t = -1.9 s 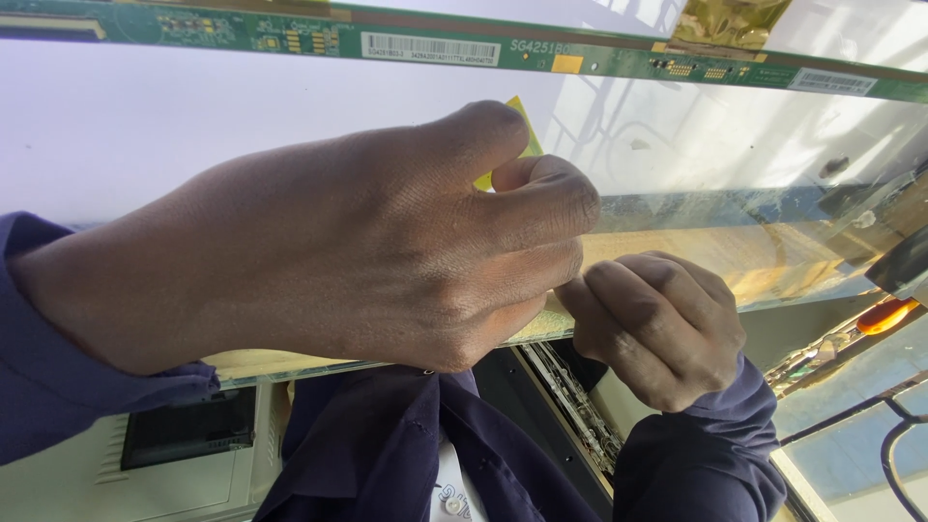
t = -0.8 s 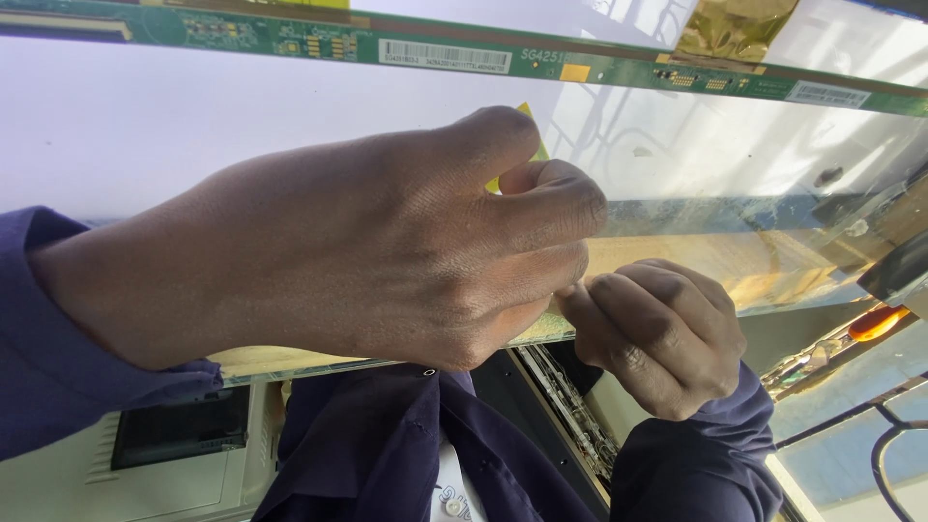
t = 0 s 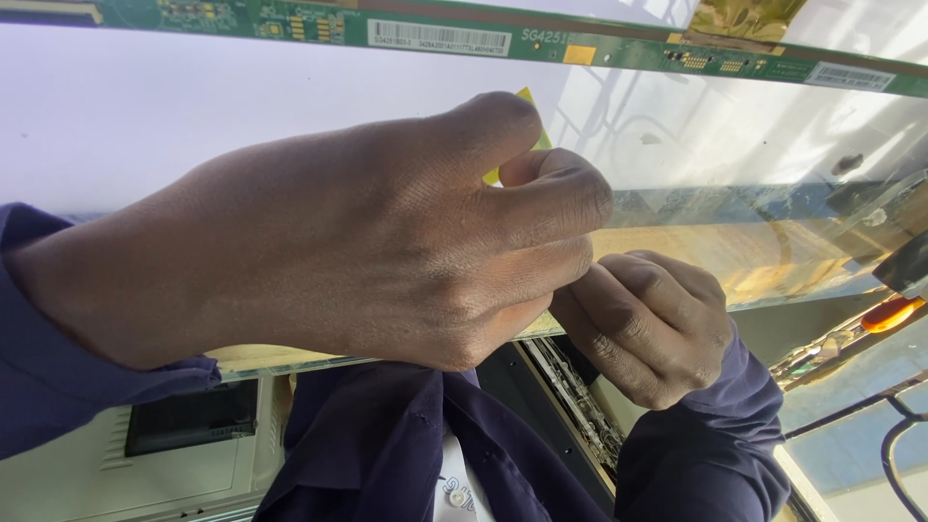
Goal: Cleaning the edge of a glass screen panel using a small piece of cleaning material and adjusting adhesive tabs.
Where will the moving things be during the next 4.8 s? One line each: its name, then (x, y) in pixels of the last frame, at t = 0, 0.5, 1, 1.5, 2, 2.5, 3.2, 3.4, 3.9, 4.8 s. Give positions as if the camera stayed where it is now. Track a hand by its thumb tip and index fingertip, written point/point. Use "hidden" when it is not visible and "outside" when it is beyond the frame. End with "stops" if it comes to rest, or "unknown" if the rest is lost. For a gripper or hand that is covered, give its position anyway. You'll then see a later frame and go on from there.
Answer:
small white tissue wad: hidden hidden hidden (592, 240) (598, 229) (595, 223) (591, 237) (593, 238) (594, 225) (608, 214)
left hand: (516, 190)/(460, 206) (518, 194)/(443, 211) (528, 189)/(452, 210) (522, 177)/(454, 209) (518, 174)/(478, 198) (517, 173)/(483, 195) (534, 178)/(490, 205) (525, 179)/(482, 205) (519, 185)/(486, 202) (519, 178)/(474, 204)
right hand: (556, 271)/(548, 291) (569, 281)/(575, 277) (582, 270)/(585, 264) (597, 255)/(587, 257) (616, 241)/(601, 245) (603, 244)/(595, 243) (586, 261)/(586, 255) (599, 252)/(590, 251) (615, 230)/(603, 239) (627, 218)/(615, 230)

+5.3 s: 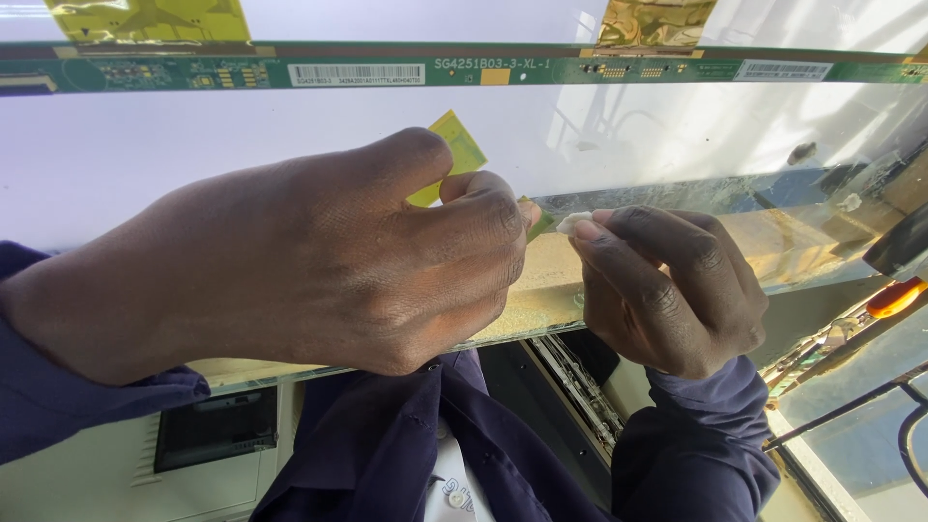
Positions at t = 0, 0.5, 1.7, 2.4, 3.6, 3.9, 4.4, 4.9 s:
small white tissue wad: (573, 222) (581, 216) (560, 234) (564, 222) (565, 233) (571, 232) (546, 235) (556, 244)
left hand: (450, 191)/(440, 221) (460, 196)/(442, 224) (469, 214)/(436, 241) (475, 211)/(454, 233) (478, 214)/(446, 233) (461, 208)/(422, 236) (476, 217)/(454, 234) (481, 220)/(463, 242)
right hand: (592, 216)/(585, 234) (579, 227)/(587, 237) (587, 230)/(574, 248) (590, 226)/(565, 240) (599, 234)/(580, 248) (604, 234)/(588, 251) (580, 239)/(562, 251) (585, 248)/(562, 256)

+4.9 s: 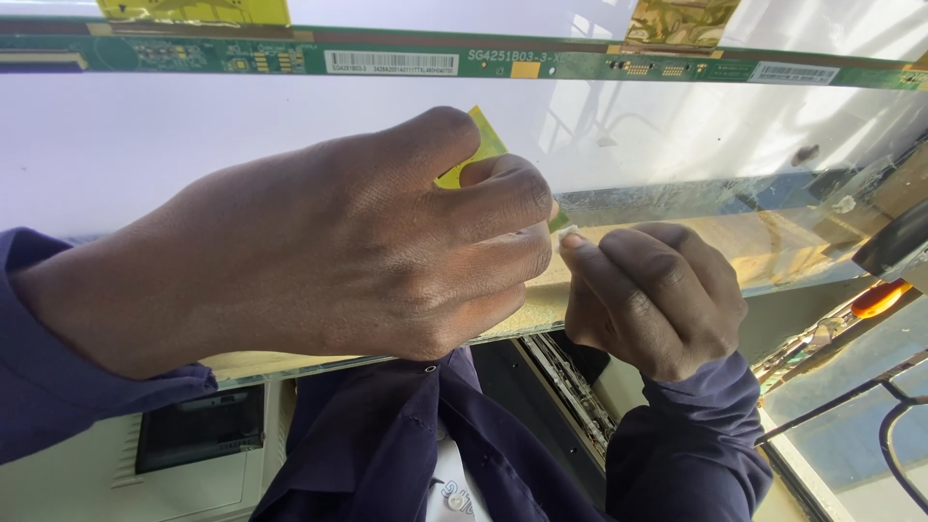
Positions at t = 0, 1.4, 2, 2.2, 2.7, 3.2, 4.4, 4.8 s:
small white tissue wad: (567, 233) hidden hidden hidden (560, 253) (539, 266) (539, 266) (546, 260)
yellow-green flex film tab: (558, 219) (561, 222) (556, 222) (555, 225) (550, 230) (544, 231) (548, 230) (555, 227)
left hand: (500, 204)/(480, 226) (491, 200)/(436, 237) (481, 202)/(433, 238) (486, 202)/(432, 244) (480, 197)/(440, 231) (488, 200)/(426, 231) (488, 190)/(425, 222) (462, 125)/(416, 154)
right hand: (595, 238)/(573, 245) (560, 267)/(557, 261) (555, 269)/(552, 264) (562, 276)/(557, 268) (588, 250)/(581, 269) (561, 273)/(545, 278) (561, 278)/(545, 280) (573, 253)/(564, 271)

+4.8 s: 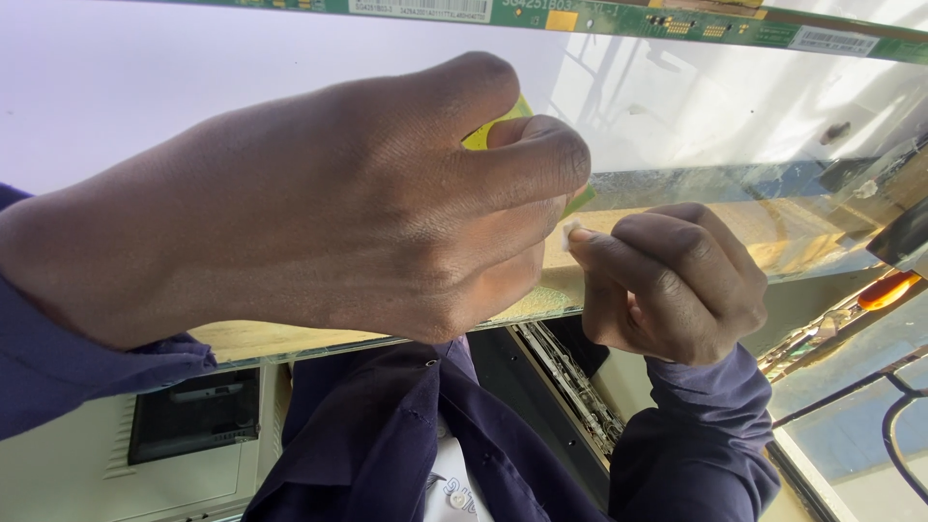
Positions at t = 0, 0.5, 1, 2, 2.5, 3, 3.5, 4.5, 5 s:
small white tissue wad: (570, 233) hidden hidden (547, 252) (547, 255) (547, 259) (621, 276) (594, 239) hidden
yellow-green flex film tab: (580, 199) (589, 203) (587, 199) (586, 198) (579, 197) (510, 169) (475, 172) (542, 202) (574, 179)
left hand: (484, 86)/(434, 116) (362, 8)/(341, 26) (355, 4)/(344, 20) (348, 27)/(353, 37) (414, 128)/(437, 145) (425, 135)/(480, 139) (392, 158)/(455, 168) (496, 170)/(513, 169) (487, 162)/(419, 186)
right hand: (598, 227)/(589, 245) (569, 251)/(553, 257) (556, 263)/(545, 255) (557, 276)/(554, 265) (557, 255)/(544, 259) (572, 259)/(561, 258) (647, 256)/(637, 250) (601, 245)/(612, 245) (543, 254)/(543, 250)

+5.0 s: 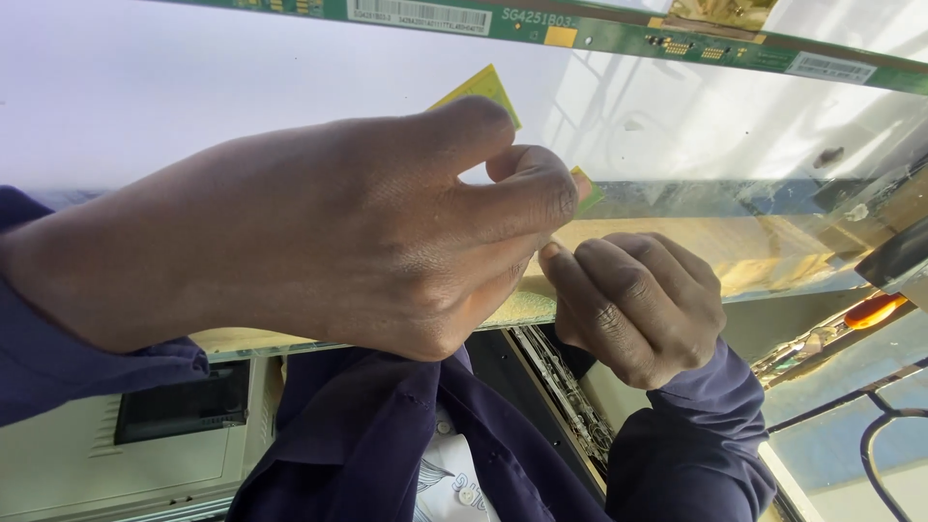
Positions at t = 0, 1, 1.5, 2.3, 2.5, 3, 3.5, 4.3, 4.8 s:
small white tissue wad: hidden hidden (552, 256) (554, 247) (555, 247) (559, 246) (558, 237) (540, 249) (557, 246)
left hand: (499, 172)/(430, 193) (493, 165)/(444, 189) (482, 162)/(431, 193) (491, 164)/(436, 200) (494, 164)/(445, 192) (498, 161)/(441, 195) (479, 165)/(457, 191) (507, 167)/(448, 197) (496, 157)/(435, 192)
right hand: (550, 263)/(550, 258) (544, 275)/(544, 257) (554, 272)/(553, 261) (572, 257)/(559, 261) (561, 246)/(553, 255) (564, 240)/(561, 253) (578, 236)/(563, 250) (547, 264)/(552, 265) (564, 238)/(562, 253)

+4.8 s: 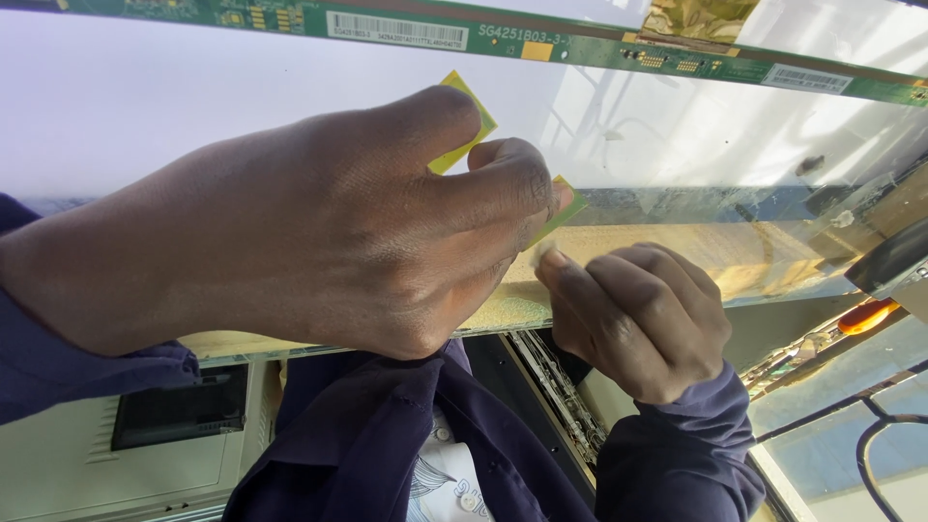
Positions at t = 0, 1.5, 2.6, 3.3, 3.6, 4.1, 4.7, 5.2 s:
small white tissue wad: (545, 252) (564, 221) (591, 209) (605, 208) (619, 209) (617, 253) (609, 263) (604, 252)
yellow-green flex film tab: (563, 204) (560, 204) (556, 206) (559, 194) (566, 178) (569, 160) (562, 179) (559, 170)
left hand: (478, 165)/(418, 199) (480, 168)/(526, 166) (488, 163)/(545, 162) (487, 156)/(550, 155) (478, 148)/(553, 147) (501, 134)/(557, 143) (523, 194)/(530, 191) (512, 190)/(556, 180)
right hand: (552, 244)/(550, 259) (581, 220)/(581, 235) (603, 209)/(606, 225) (628, 211)/(627, 217) (635, 214)/(646, 220) (623, 253)/(640, 256) (613, 267)/(633, 270) (608, 250)/(624, 260)

